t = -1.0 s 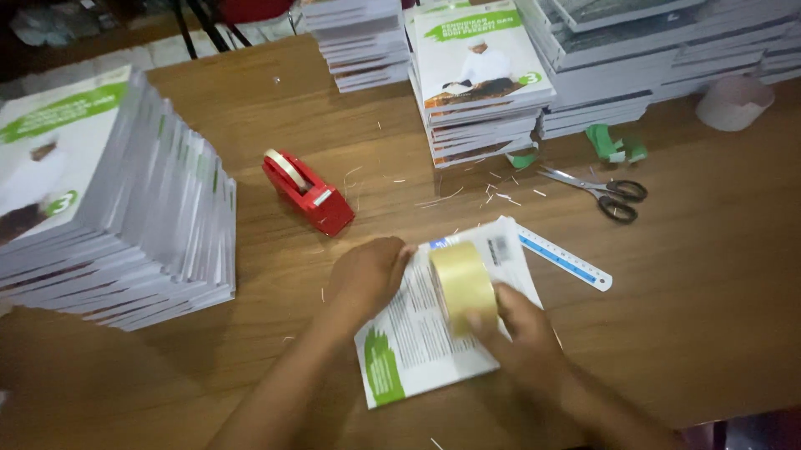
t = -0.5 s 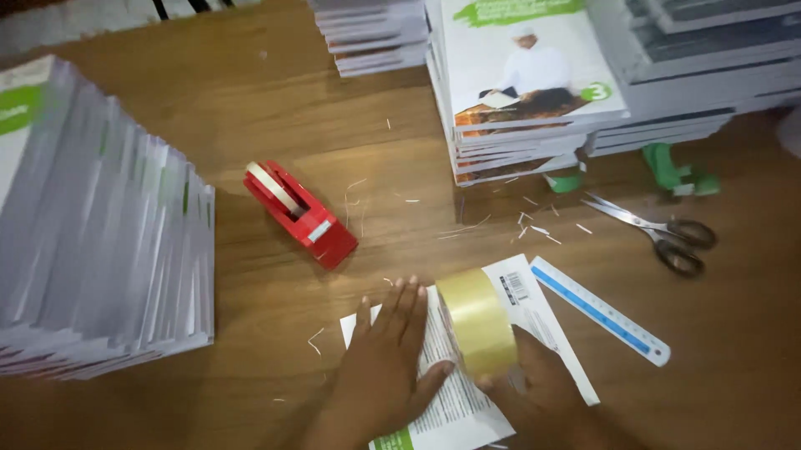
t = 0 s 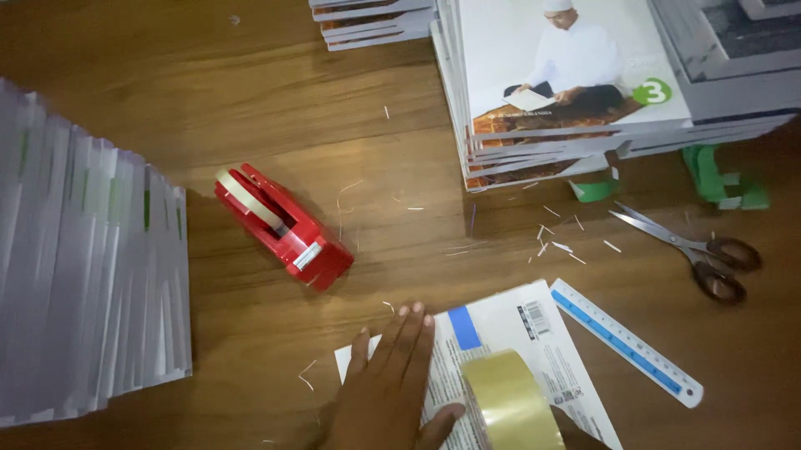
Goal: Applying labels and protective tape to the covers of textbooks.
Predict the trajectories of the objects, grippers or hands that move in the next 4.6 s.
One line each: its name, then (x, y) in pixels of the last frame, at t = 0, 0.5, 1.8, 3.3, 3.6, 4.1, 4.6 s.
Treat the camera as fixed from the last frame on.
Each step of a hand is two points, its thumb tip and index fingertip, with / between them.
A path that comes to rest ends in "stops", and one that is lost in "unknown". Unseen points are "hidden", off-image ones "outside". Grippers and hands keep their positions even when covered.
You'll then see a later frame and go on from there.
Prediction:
white and green textbook with blue label: (473, 387) (472, 384) outside outside stops
roll of clear yellowish packing tape: (495, 398) (496, 406) (491, 443) outside stops
black-handled scissors: (695, 251) (695, 251) (695, 251) (659, 270) (640, 280) (569, 332) (629, 343)
left hand: (462, 409)/(430, 323) (446, 415)/(470, 314) outside outside/(490, 435) (507, 341)/(502, 279) (524, 359)/(527, 347) (443, 291)/(425, 207)

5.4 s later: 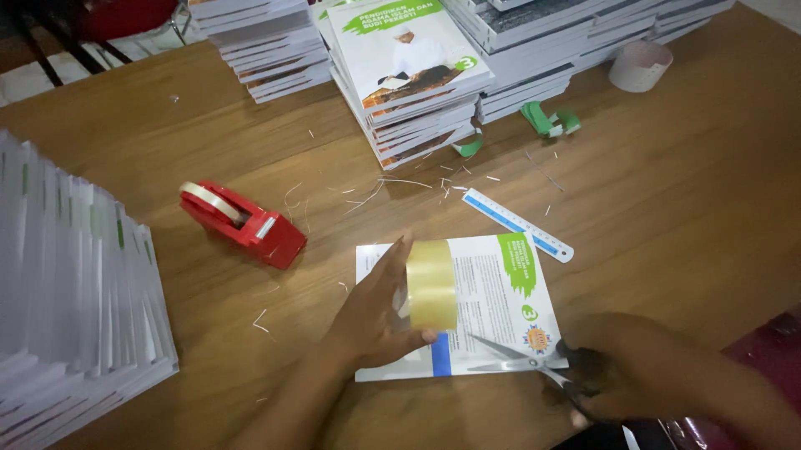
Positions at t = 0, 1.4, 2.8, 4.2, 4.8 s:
roll of clear yellowish packing tape: (431, 285) (420, 278) (394, 245) (543, 181) (543, 181)
black-handled scissors: (541, 364) (488, 326) (573, 235) (616, 213) (616, 213)
left hand: (437, 334)/(411, 242) (425, 311)/(404, 233) (385, 265)/(371, 200) (413, 381)/(388, 298) (422, 326)/(405, 299)
right hand: (586, 417)/(575, 368) (515, 368)/(527, 329) (585, 281)/(586, 239) (438, 361)/(451, 317) (469, 296)/(468, 293)

